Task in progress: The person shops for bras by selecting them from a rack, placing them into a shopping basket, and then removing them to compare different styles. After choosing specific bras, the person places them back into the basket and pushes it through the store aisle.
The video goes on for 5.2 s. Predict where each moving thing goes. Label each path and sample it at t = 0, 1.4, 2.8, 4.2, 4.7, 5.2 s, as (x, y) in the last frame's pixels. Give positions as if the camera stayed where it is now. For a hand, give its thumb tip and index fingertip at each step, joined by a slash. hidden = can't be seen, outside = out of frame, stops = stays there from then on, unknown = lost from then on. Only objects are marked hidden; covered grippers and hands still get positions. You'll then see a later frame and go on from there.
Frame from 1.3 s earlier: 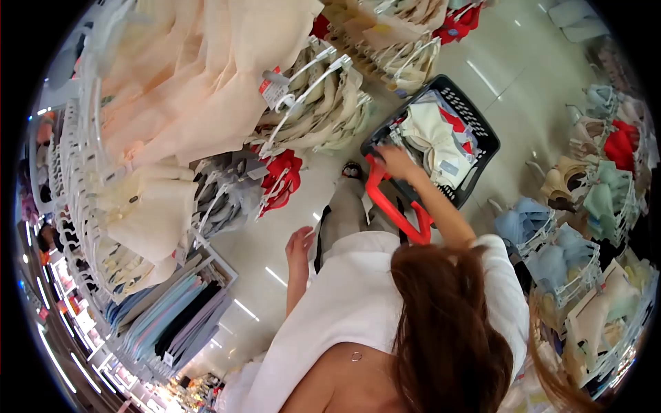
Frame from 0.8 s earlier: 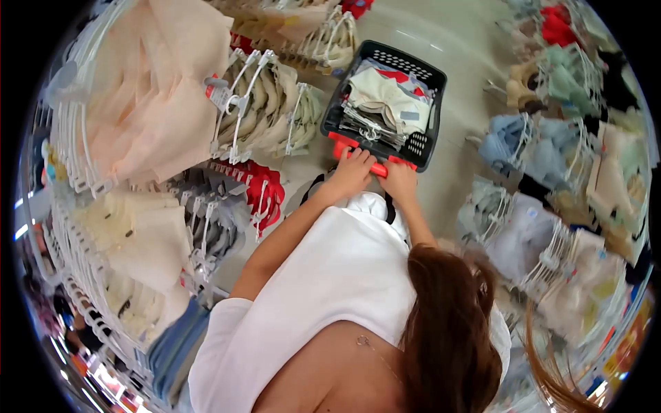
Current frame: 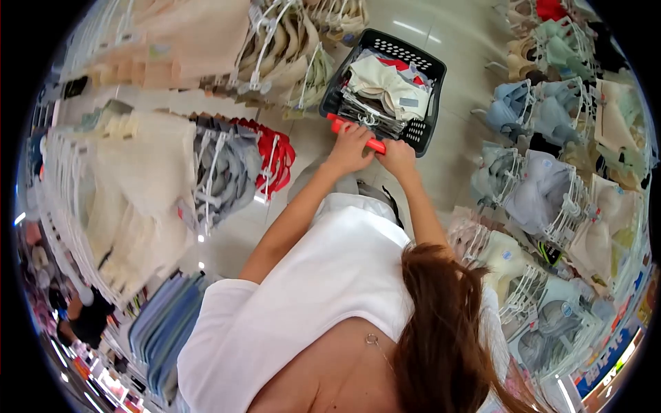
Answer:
black shopping basket with red handle: (383, 93) (354, 181) (348, 157) (352, 166) (353, 168) (351, 174)
cream bra on hanger: (387, 86) (387, 86) (365, 140) (366, 138) (364, 141) (367, 127)
left hand: (370, 152)/(372, 138) outside (339, 237)/(341, 231) stops
right hand: (375, 154)/(382, 149) (343, 255)/(353, 246) (359, 173)/(361, 169) (360, 176)/(361, 174) (363, 166)/(362, 174) (380, 150)/(385, 147)

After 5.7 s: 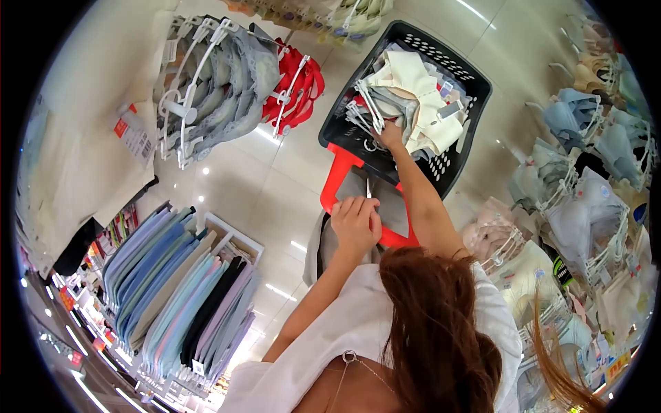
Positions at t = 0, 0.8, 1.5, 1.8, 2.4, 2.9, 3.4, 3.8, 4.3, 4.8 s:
black shopping basket with red handle: (406, 112) (401, 102) (404, 95) (404, 97) (379, 156) stops
cream bra on hanger: (420, 99) (419, 98) (424, 94) (429, 92) (469, 74) (263, 216) (216, 162) (131, 95) (151, 69) (129, 140)
grey lace bra on hanger: (398, 105) (400, 109) (405, 106) (410, 94) (435, 120) (315, 245) (235, 261) (225, 267) (244, 268) (246, 241)
red bra on hanger: (362, 103) (362, 103) (382, 89) (392, 82) (397, 150) (281, 354) (217, 359) (222, 365) (236, 364) (249, 308)
left hand: (371, 210)/(375, 204) (370, 211)/(374, 202) (369, 211)/(375, 201) (371, 210)/(376, 201) (427, 242)/(439, 191) (235, 389)/(296, 320) (185, 379)/(190, 351) (178, 380)/(163, 351) (193, 384)/(181, 349) (172, 325)/(162, 278)
right hand: (369, 129)/(378, 127) (380, 129)/(380, 123) (381, 124)/(383, 120) (389, 106)/(393, 102) (473, 225)/(472, 188) (357, 360)/(307, 350) unknown

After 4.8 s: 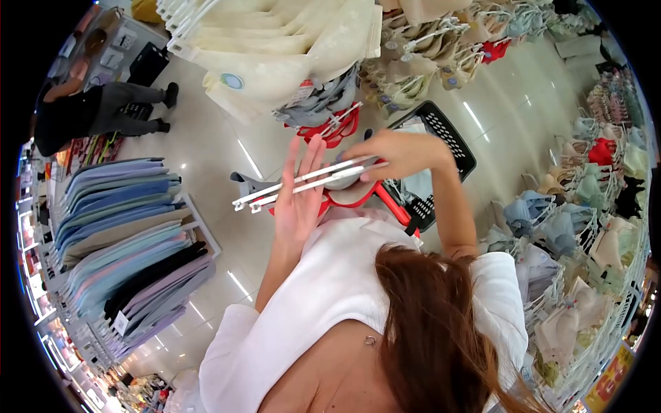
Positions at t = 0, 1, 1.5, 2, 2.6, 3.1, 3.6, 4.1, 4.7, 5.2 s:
black shopping basket with red handle: (421, 170) (421, 170) (421, 170) (421, 150) (424, 146) stops
grey lace bra on hanger: (305, 181) (324, 102) (330, 100) stops
red bra on hanger: (325, 200) (321, 198) (314, 176) (331, 145) (355, 135) (326, 165) (360, 129) (362, 124) (356, 127) (345, 133)
left hand: (283, 167)/(298, 138) (291, 189)/(314, 175) (296, 168)/(299, 161) (315, 145)/(320, 143) (351, 120)/(355, 120) (329, 158)/(329, 154) (358, 126)/(360, 124) (355, 111)/(357, 113) (341, 122)/(346, 122) (324, 134)/(332, 131)
right hand: (361, 175)/(349, 164) (335, 82)/(333, 78) (387, 143)/(391, 129) (400, 200)/(398, 208) stops

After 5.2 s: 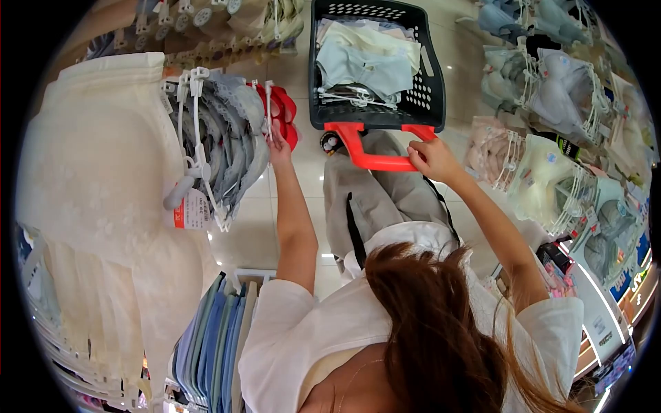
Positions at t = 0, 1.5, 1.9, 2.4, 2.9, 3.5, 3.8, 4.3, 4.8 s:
black shopping basket with red handle: (377, 67) (439, 120) (430, 117) (430, 116) (432, 111) (469, 141) (497, 153) (517, 173) (513, 174)
red bra on hanger: (279, 116) (266, 118) stops
left hand: (265, 138)/(267, 127) (363, 169)/(362, 167) (359, 159)/(358, 159) (369, 166)/(368, 168) (393, 162)/(377, 168) (466, 203)/(453, 207) (483, 207)/(471, 209) (485, 212)/(475, 211) (485, 215)/(476, 217)
right hand: (410, 152)/(413, 154) (370, 173)/(369, 177) (364, 167)/(361, 172) (376, 193)/(380, 184) (401, 189)/(401, 179) (469, 205)/(467, 197) (484, 213)/(483, 207) (480, 226)/(480, 221) (483, 227)/(484, 223)

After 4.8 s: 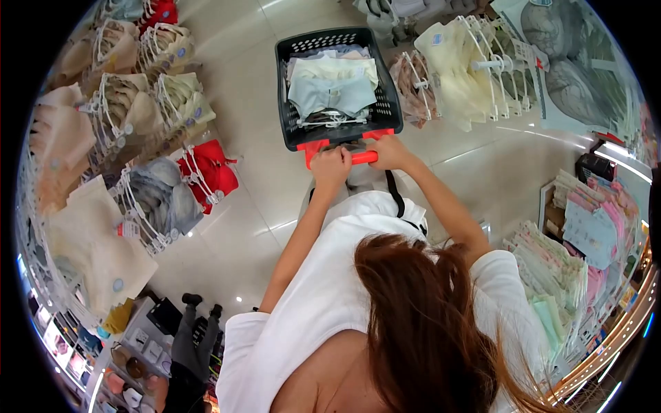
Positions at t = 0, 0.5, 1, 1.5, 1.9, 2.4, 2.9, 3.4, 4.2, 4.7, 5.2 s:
black shopping basket with red handle: (338, 90) (328, 66) (312, 54) (311, 62) (320, 68) (325, 72) (322, 72) (327, 80) (358, 4) stops
light blue bra on hanger: (332, 94) (332, 94) (326, 85) (312, 60) (320, 35) (323, 63) (324, 65) (310, 10) (280, 41) (392, 53) (356, 51)
pale yellow bra on hanger: (335, 71) (335, 71) (335, 71) (335, 71) (321, 79) (330, 98) (329, 97) (325, 52) (278, 101) (362, 101) (343, 91)
peach pink bra on hanger: hidden hidden (318, 79) (318, 79) (318, 79) (325, 89) (322, 91) (311, 36) (272, 73) (346, 48) (334, 71)
left hand: (344, 148)/(340, 156) (344, 127)/(341, 134) (342, 127)/(338, 132) (346, 136)/(343, 136) (302, 97)/(304, 99) (305, 122)/(309, 119) (305, 122)/(309, 118) (297, 109)/(302, 107) (270, 25)/(301, 4) (341, 11)/(378, 6) (349, 13)/(375, 11)
right hand: (372, 162)/(374, 157) (371, 137)/(365, 128) (338, 114)/(333, 111) (332, 54)/(324, 50) (335, 49)/(320, 41) (332, 101)/(329, 94) (335, 103)/(332, 96) outside/(338, 5) (336, 70)/(344, 59) (436, 68)/(426, 38) (432, 66)/(430, 52)

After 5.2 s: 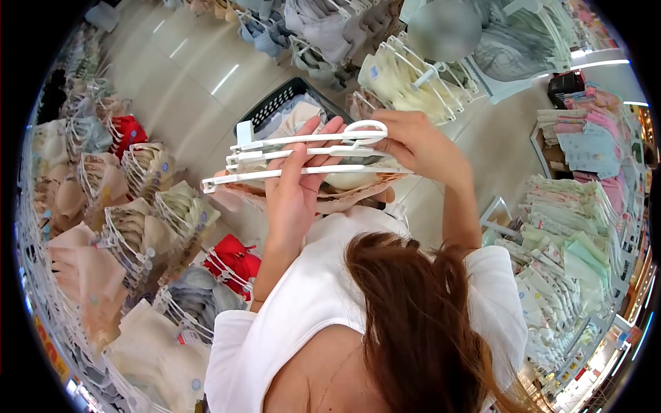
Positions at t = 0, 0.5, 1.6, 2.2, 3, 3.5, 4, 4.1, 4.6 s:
light blue bra on hanger: (315, 139) (399, 108) (464, 50) stops
pale yellow bra on hanger: (320, 165) (327, 160) (328, 161) (449, 136) (404, 95) stops
peach pink bra on hanger: (310, 194) (314, 181) (315, 184) (324, 160) (328, 159) (383, 139) (391, 144) (391, 142) (397, 159)
left hand: (298, 140)/(313, 118) (273, 155)/(288, 128) (302, 156)/(319, 125) (288, 164)/(300, 129) (309, 149)/(332, 123) (358, 194)/(360, 180) (314, 199)/(316, 194) stops
right hand: (373, 144)/(366, 132) (478, 70)/(476, 71) (382, 183)/(360, 147) (459, 119)/(463, 121) (389, 181)/(367, 140) (422, 155)/(418, 153) (394, 139)/(398, 137) (396, 144)/(398, 143) (402, 152)/(403, 152)

